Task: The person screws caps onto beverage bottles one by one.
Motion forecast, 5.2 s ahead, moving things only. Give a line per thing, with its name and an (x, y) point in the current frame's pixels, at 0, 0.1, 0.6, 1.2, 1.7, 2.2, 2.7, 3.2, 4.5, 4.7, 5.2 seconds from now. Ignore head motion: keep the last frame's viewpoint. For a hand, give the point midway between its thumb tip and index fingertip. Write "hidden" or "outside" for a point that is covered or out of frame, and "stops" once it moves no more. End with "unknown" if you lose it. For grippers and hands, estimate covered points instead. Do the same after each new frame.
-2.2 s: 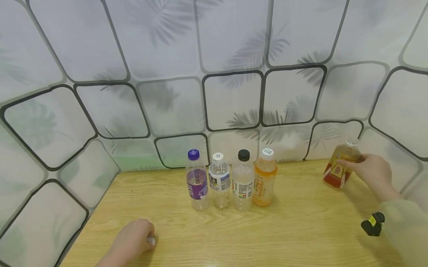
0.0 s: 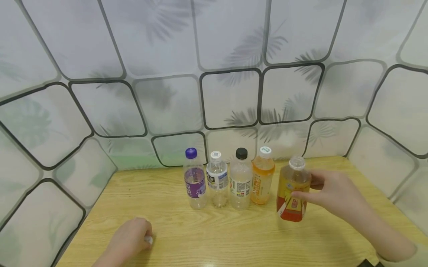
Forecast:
iced tea bottle with red and yellow label: (294, 191) (290, 193) (273, 199) (252, 208) (244, 213) (238, 214) (235, 215) stops
white bottle cap: (148, 240) (149, 239) (149, 240) (149, 240) (149, 240) (149, 240) (148, 240) (149, 240) (176, 218) (181, 214) (195, 203)
left hand: (151, 243) (150, 243) (152, 243) (152, 243) (151, 242) (151, 242) (151, 242) (151, 242) (178, 221) (183, 218) (197, 208)
right hand: (293, 187) (290, 189) (271, 194) (250, 202) (243, 207) (238, 210) (235, 210) stops

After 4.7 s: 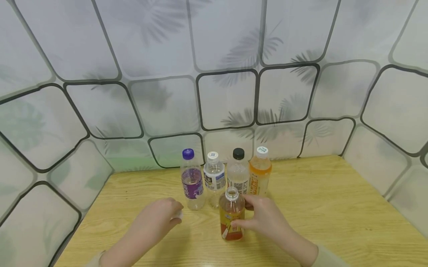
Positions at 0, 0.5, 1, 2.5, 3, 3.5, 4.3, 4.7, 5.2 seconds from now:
white bottle cap: (179, 215) (192, 204) (201, 195) (230, 188) (232, 189) stops
left hand: (180, 219) (195, 208) (204, 200) (233, 189) (236, 190) (240, 190) (237, 194) stops

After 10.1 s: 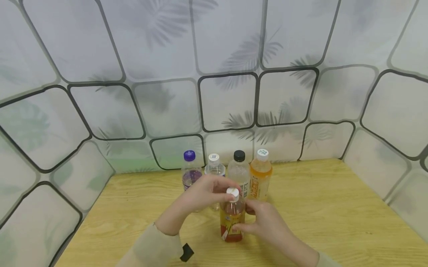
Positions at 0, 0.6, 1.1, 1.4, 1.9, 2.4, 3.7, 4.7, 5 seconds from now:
iced tea bottle with red and yellow label: (233, 217) (232, 217) (233, 217) (233, 217) (232, 217) (233, 217) (271, 214) (287, 196) (286, 191)
white bottle cap: (233, 194) (232, 193) (232, 194) (232, 194) (232, 193) (233, 193) (277, 191) (294, 174) (292, 169)
left hand: (238, 194) (237, 192) (228, 199) (226, 205) (227, 213) (229, 216) (262, 213) (280, 209) (280, 204)
right hand: (234, 214) (234, 215) (234, 213) (234, 213) (234, 213) (234, 213) (273, 214) (289, 196) (289, 190)

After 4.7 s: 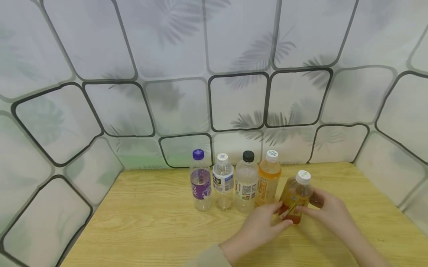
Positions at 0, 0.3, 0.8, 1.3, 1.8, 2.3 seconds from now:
iced tea bottle with red and yellow label: (296, 199) (294, 193) (292, 187) (289, 185) stops
white bottle cap: (304, 177) (302, 171) (298, 165) (295, 163) stops
left hand: (288, 212) (289, 207) (289, 203) stops
right hand: (298, 198) (298, 192) (294, 186) stops

